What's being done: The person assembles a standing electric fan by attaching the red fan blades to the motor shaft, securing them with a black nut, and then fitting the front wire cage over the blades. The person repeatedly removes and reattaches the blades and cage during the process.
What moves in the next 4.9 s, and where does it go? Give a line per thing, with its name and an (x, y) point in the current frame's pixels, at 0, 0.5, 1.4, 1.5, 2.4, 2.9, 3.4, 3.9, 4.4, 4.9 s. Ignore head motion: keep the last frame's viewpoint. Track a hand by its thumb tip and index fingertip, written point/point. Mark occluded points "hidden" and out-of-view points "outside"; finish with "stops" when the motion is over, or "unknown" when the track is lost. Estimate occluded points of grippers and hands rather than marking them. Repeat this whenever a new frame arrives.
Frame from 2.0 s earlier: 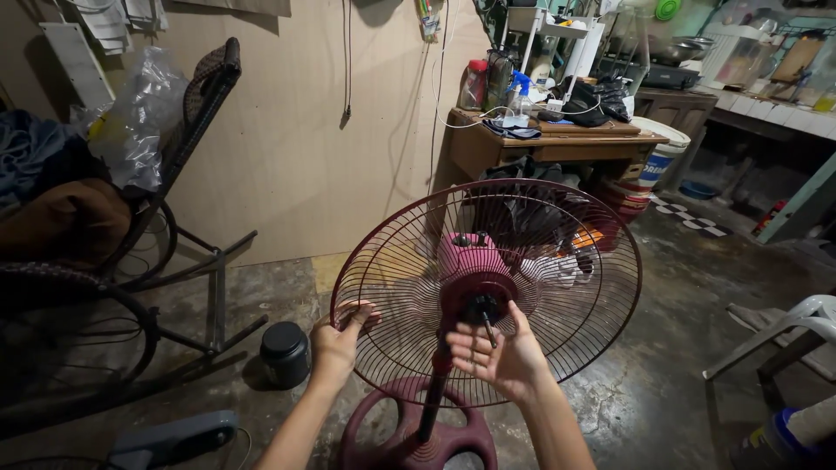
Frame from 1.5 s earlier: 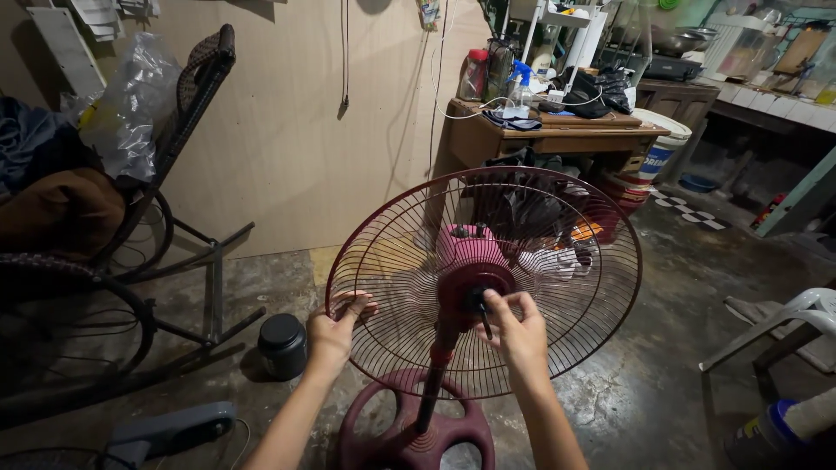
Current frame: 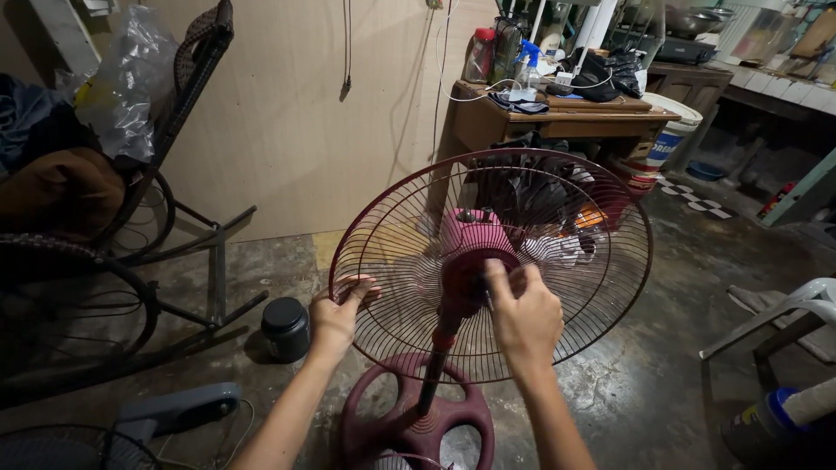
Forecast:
right hand: (493, 268)/(508, 287) (483, 270)/(480, 290) (485, 269)/(468, 292) (470, 268)/(471, 295) (481, 276)/(467, 298) (523, 250)/(491, 298) (486, 271)/(472, 292) (521, 266)/(475, 313) (488, 272)/(471, 300) (518, 268)/(463, 312)

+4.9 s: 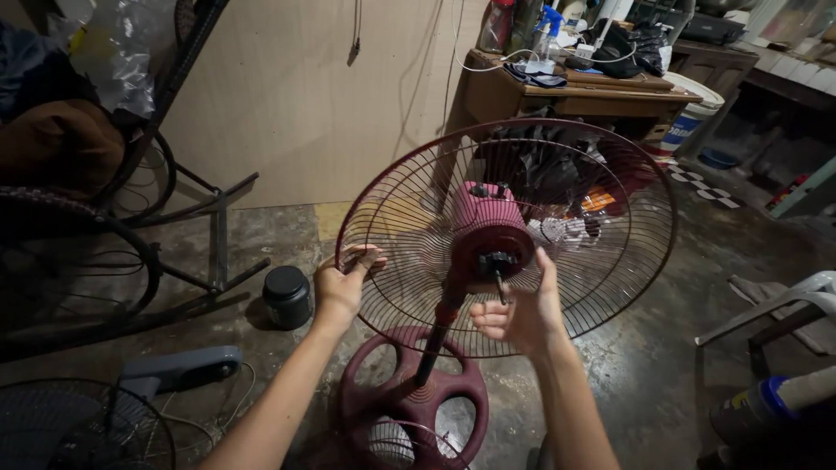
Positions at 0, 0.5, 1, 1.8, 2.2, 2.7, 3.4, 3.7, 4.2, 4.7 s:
maroon wire fan cage: (503, 243) (496, 246) (497, 247) (501, 237) (519, 311) outside outside outside outside outside
black plastic nut: (496, 265) (484, 270) (498, 288) (649, 392) (723, 444) outside outside outside outside outside
left hand: (374, 254)/(373, 252) (371, 253)/(372, 251) (374, 254)/(375, 251) (380, 244)/(379, 242) (364, 288)/(369, 283) outside/(256, 463) outside outside (342, 436)/(348, 416) (347, 367)/(366, 373)
right hand: (536, 245)/(475, 288) (488, 254)/(475, 284) (472, 302)/(517, 322) (630, 297)/(624, 295) (676, 404)/(669, 410) outside outside outside (434, 453)/(434, 423) (458, 409)/(423, 419)

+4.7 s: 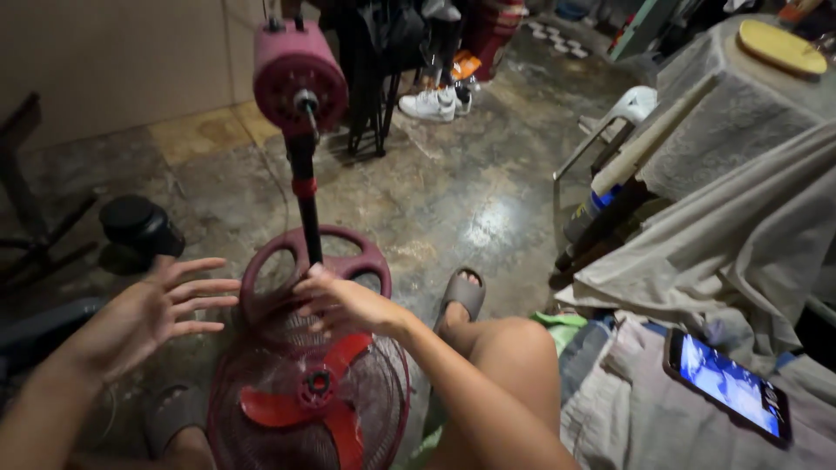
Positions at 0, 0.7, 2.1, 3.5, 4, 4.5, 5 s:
maroon wire fan cage: (311, 389) (311, 389) (327, 407) (312, 383) (312, 260) (361, 141) (344, 108)
black plastic nut: (317, 384) (317, 384) (335, 388) (394, 302) (531, 207) (515, 146) (499, 86)
left hand: (173, 264)/(216, 270) (143, 229)/(211, 257) (244, 365)/(227, 351) (247, 340)/(242, 356) (119, 205)/(140, 228) (159, 114)/(190, 139) (174, 100)/(200, 120)
right hand: (320, 270)/(298, 294) (350, 235)/(308, 271) (330, 378)/(334, 365) (399, 283)/(393, 297) (525, 168)/(508, 188) (520, 144)/(510, 131) (483, 85)/(482, 93)

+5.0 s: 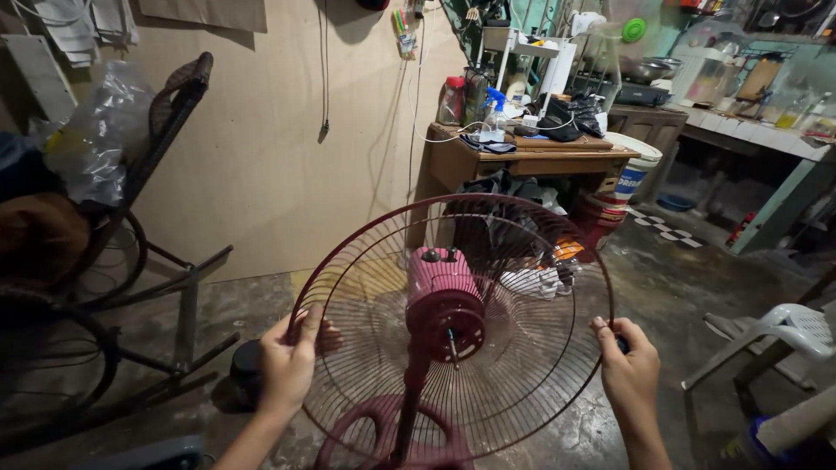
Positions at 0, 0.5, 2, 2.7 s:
maroon wire fan cage: (452, 329) (455, 321) (455, 312) (453, 309)
black plastic nut: (622, 343) (624, 341) (506, 380) (456, 336)
left hand: (316, 311)/(329, 324) (312, 306)/(326, 319) (320, 307)/(325, 319) (314, 308)/(284, 286)
right hand: (600, 323)/(598, 328) (601, 315)/(609, 325) (468, 377)/(498, 329) (453, 346)/(459, 315)

